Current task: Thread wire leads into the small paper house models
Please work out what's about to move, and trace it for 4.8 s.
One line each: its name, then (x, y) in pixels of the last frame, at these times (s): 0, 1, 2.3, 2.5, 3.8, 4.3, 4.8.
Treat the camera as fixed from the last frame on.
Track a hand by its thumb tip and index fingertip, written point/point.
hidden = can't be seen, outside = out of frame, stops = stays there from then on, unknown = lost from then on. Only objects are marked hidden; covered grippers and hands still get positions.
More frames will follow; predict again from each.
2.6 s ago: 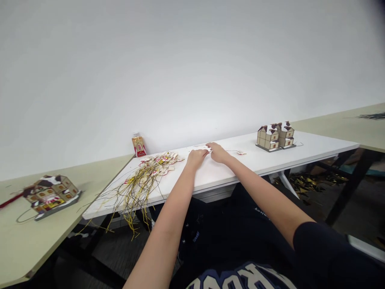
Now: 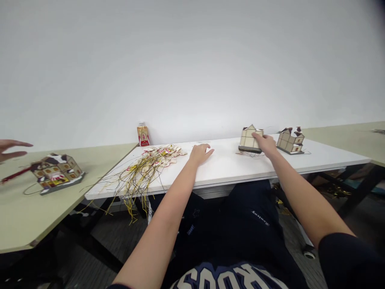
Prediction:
small beige paper house model: (250, 140) (210, 146) stops
thin wire lead with connector: (248, 154) hidden hidden hidden (214, 157) stops
left hand: (213, 150)/(210, 149) (216, 152)/(200, 136) (207, 141)/(194, 139) unknown
right hand: (254, 134)/(258, 138) (213, 145)/(214, 143) (221, 139)/(218, 143) (221, 139)/(217, 140) (215, 149)/(213, 149) (215, 150)/(214, 151) (215, 152)/(211, 152)

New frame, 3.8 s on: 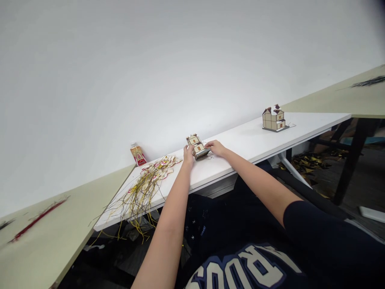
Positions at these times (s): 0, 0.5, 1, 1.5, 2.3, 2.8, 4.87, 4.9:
right hand: (206, 148)/(204, 149) (207, 150)/(205, 151) (206, 151)/(204, 152) (210, 152)/(205, 152) (210, 154)/(203, 151) (203, 157)/(204, 152) (206, 151)/(206, 147) (206, 151)/(206, 148)

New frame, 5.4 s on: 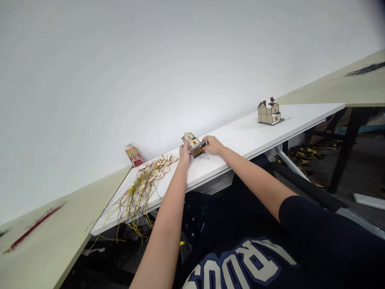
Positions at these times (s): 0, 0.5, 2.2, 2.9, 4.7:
thin wire lead with connector: (205, 157) (202, 157) (201, 153) (206, 142) (203, 154)
left hand: (187, 139)/(188, 144) (186, 140)/(187, 144) (183, 141)/(184, 146) (182, 141)/(182, 146) (178, 141)/(184, 139)
right hand: (202, 148)/(202, 144) (201, 147)/(201, 144) (202, 142)/(203, 144) (213, 125)/(221, 130) (201, 151)/(198, 147)

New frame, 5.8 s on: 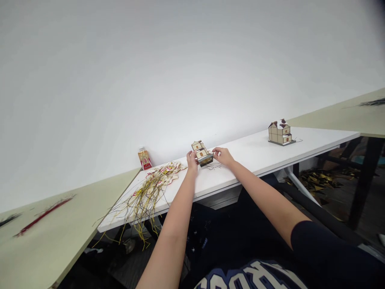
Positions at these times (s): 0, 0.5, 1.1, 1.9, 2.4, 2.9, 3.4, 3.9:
right hand: (212, 155)/(211, 153) (212, 155)/(210, 155) (212, 155)/(210, 156) (214, 159)/(212, 160) (213, 160)/(211, 162) (209, 157)/(210, 159) stops

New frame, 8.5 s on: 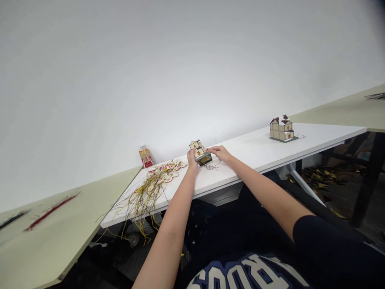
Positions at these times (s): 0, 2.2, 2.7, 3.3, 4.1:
small beige paper house model: (201, 153) hidden (70, 214) (73, 213) (73, 213)
thin wire lead with connector: (212, 166) hidden (79, 237) (86, 225) (86, 225)
right hand: (207, 149)/(206, 152) (218, 139)/(214, 146) (216, 140)/(213, 147) stops

